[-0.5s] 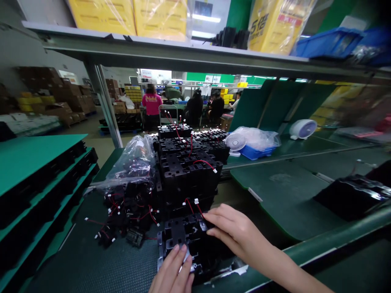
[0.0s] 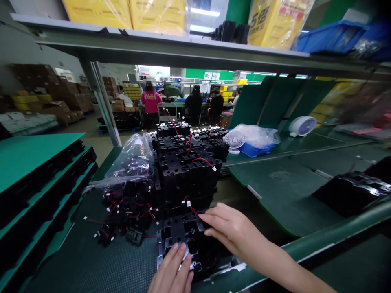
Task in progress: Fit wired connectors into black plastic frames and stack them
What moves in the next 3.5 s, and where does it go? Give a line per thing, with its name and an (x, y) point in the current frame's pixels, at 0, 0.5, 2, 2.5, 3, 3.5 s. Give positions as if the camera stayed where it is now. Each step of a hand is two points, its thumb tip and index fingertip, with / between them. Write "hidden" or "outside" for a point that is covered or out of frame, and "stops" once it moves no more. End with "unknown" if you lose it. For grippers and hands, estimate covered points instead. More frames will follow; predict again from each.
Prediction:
black plastic frame with metal plate: (183, 242) (184, 243) (189, 244) (194, 249) (194, 240) (195, 242)
small black wired connector: (134, 236) hidden (135, 246) (115, 251) (160, 247) (222, 241)
left hand: (182, 266)/(189, 255) (139, 243)/(131, 232) (138, 252)/(138, 242) (123, 252)/(116, 240) unknown
right hand: (205, 229)/(197, 219) (205, 236)/(195, 236) (205, 261)/(204, 233) (217, 251)/(211, 246) (204, 278)/(195, 255) (226, 248)/(217, 231)

